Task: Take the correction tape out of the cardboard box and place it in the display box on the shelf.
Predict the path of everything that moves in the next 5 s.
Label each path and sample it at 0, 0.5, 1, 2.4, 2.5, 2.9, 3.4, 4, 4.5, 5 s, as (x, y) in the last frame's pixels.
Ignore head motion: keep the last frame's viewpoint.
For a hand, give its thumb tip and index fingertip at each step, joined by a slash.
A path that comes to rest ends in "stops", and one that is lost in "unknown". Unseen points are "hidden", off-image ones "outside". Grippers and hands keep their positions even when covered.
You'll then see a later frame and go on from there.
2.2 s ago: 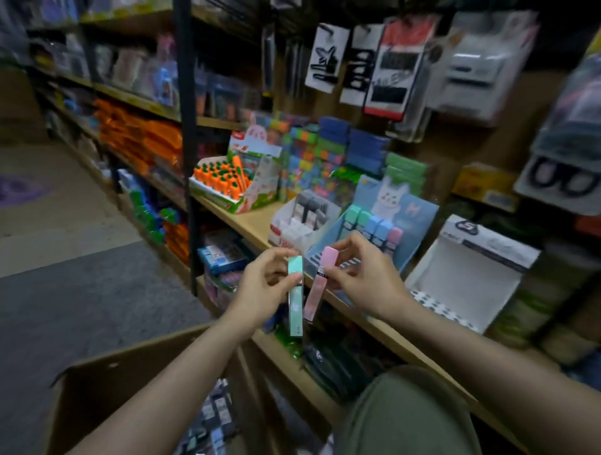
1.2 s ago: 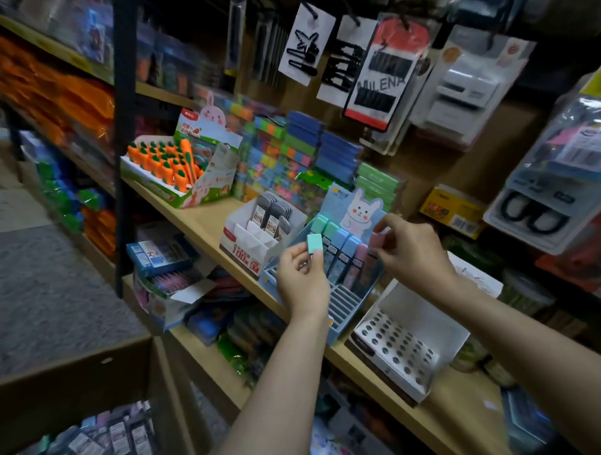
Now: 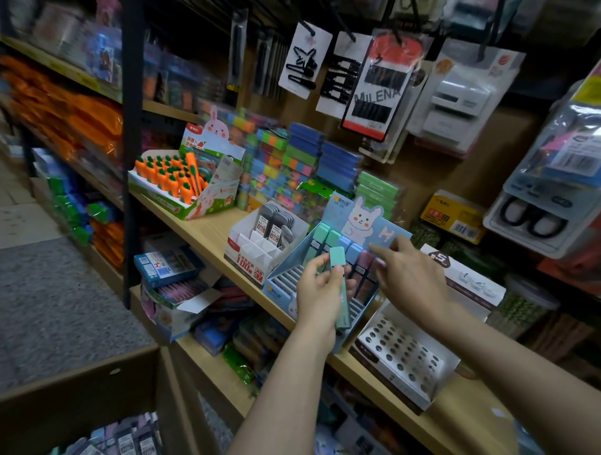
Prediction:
mint green stationery case: (340, 286) (346, 256) (326, 245) (308, 246) stops
grey labelled stationery case: hidden hidden hidden hidden hidden hidden outside outside outside (70, 395)
mint green stationery case: hidden hidden hidden hidden hidden hidden outside outside outside (121, 395)
left hand: (338, 266)/(335, 254) (347, 266)/(348, 245) (294, 280)/(261, 259) (281, 295)/(269, 279) (238, 322)/(232, 311) outside outside outside outside (78, 396)/(88, 349)
right hand: (373, 256)/(371, 248) (339, 247)/(338, 233) (330, 222)/(334, 213) (306, 250)/(300, 224) (260, 272)/(253, 252) outside/(108, 454) outside/(120, 446) outside outside (124, 383)/(127, 358)

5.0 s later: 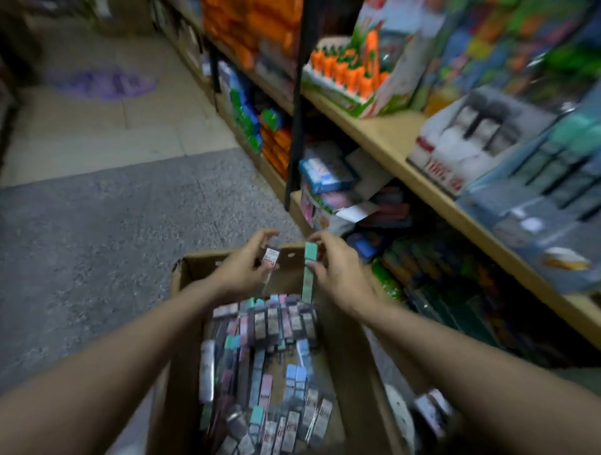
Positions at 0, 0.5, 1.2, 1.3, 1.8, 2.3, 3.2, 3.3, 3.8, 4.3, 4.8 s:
grey labelled stationery case: (269, 263) (388, 199) (412, 200) (412, 202) (413, 199) (412, 194) (480, 139) (487, 134) (533, 111) (508, 142) (502, 147)
mint green stationery case: (309, 272) (484, 171) (560, 153) (556, 155) (553, 150) (562, 152) (581, 157) (581, 157) (581, 157) (581, 157) hidden
left hand: (274, 265)/(279, 231) (394, 196)/(400, 148) (416, 197)/(414, 155) (416, 198)/(412, 157) (418, 196)/(415, 170) (416, 186)/(421, 164) (484, 131)/(489, 110) (491, 122)/(492, 107) (484, 171)/(481, 141) (462, 170)/(467, 143) (462, 169)/(469, 143)
right hand: (308, 264)/(310, 244) (479, 156)/(510, 127) (565, 138)/(586, 116) (561, 142)/(581, 121) (545, 145)/(560, 124) (504, 117)/(521, 104) (537, 104)/(534, 110) (542, 70)/(533, 85) (552, 72)/(559, 57) (508, 120)/(522, 109) (481, 108)/(504, 92)

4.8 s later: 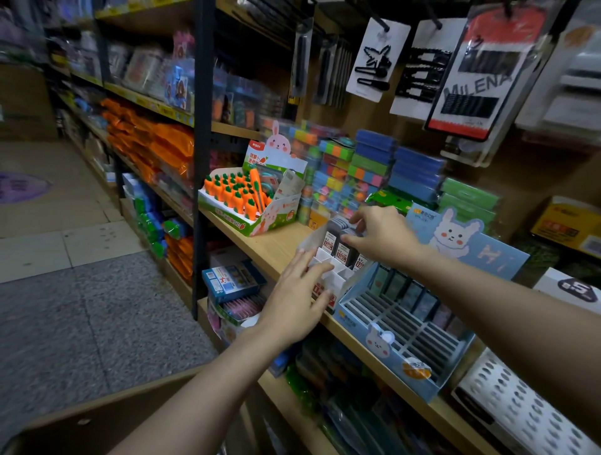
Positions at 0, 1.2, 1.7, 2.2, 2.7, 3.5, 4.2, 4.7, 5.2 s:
light blue stationery case: hidden hidden outside outside outside outside (186, 408) (273, 321) (277, 313)
grey labelled stationery case: hidden hidden hidden outside outside outside (218, 386) (362, 245) (362, 249)
left hand: (332, 287)/(334, 263) (303, 328)/(317, 297) outside outside outside outside (190, 419)/(203, 359) (277, 329)/(277, 272) (286, 320)/(283, 264)
right hand: (337, 234)/(352, 220) (350, 266)/(344, 248) outside outside outside outside/(169, 439) (219, 374)/(224, 353) (370, 222)/(390, 212) (369, 230)/(380, 220)

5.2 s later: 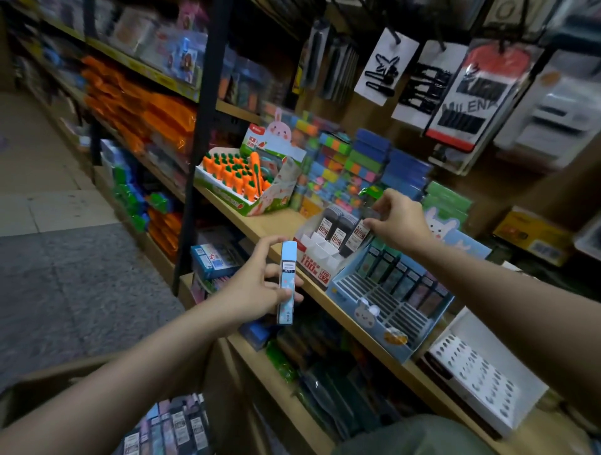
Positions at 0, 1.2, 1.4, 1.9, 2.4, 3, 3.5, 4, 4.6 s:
light blue stationery case: (286, 282) (291, 291) (299, 287) (353, 302) (431, 274) (397, 272) (402, 270) hidden hidden
left hand: (290, 290)/(291, 241) (294, 297)/(296, 244) (298, 291)/(304, 254) (349, 306)/(361, 291) (374, 321)/(372, 286) (366, 326)/(377, 292) (364, 322)/(375, 285) outside outside
right hand: (364, 219)/(376, 212) (364, 216)/(365, 221) (384, 210)/(376, 205) (360, 290)/(367, 265) (440, 261)/(447, 247) (402, 262)/(409, 251) (399, 271)/(409, 238) (198, 436)/(203, 441) outside

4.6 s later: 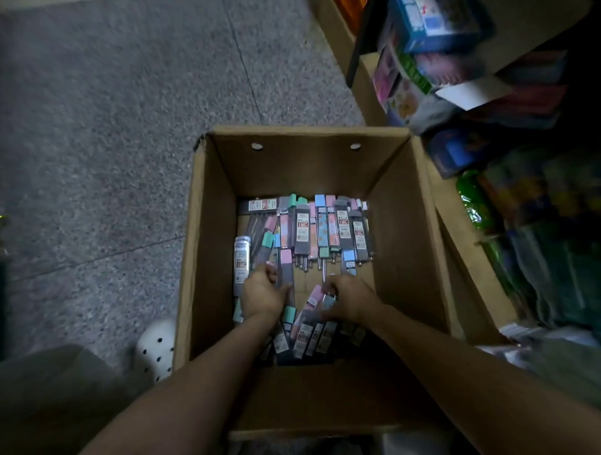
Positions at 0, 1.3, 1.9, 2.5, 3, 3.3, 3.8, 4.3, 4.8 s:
light blue stationery case: hidden (575, 69) outside outside outside outside hidden hidden hidden
left hand: (289, 284)/(278, 276) (504, 82)/(531, 109) outside outside outside outside outside outside outside
right hand: (317, 317)/(322, 296) outside unknown

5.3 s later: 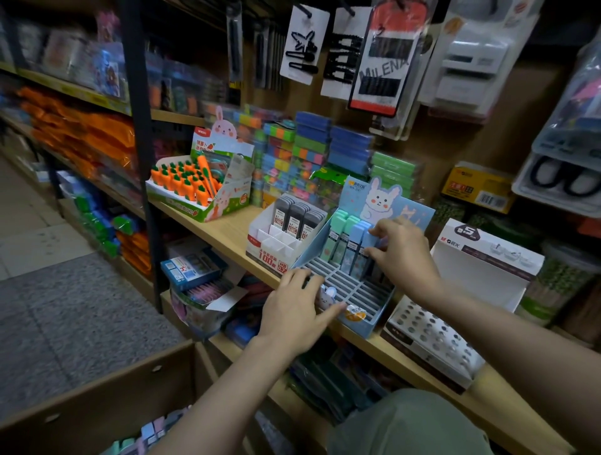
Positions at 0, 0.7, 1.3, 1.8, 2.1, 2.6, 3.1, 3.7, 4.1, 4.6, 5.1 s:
mint green stationery case: hidden hidden hidden hidden outside outside outside outside outside outside (177, 330)
light blue stationery case: hidden hidden hidden hidden outside outside outside outside outside outside (203, 317)
grey labelled stationery case: hidden hidden hidden outside outside outside outside outside outside (155, 435) (249, 296)
left hand: (344, 298)/(323, 274) (334, 295)/(322, 272) (324, 299)/(319, 270) outside outside outside outside outside outside (120, 446)/(108, 421) (213, 307)/(214, 274)
right hand: (365, 249)/(371, 235) (333, 236)/(330, 213) (329, 227)/(327, 198) outside outside outside outside outside outside/(128, 438) (159, 423)/(154, 406) (248, 279)/(254, 262)

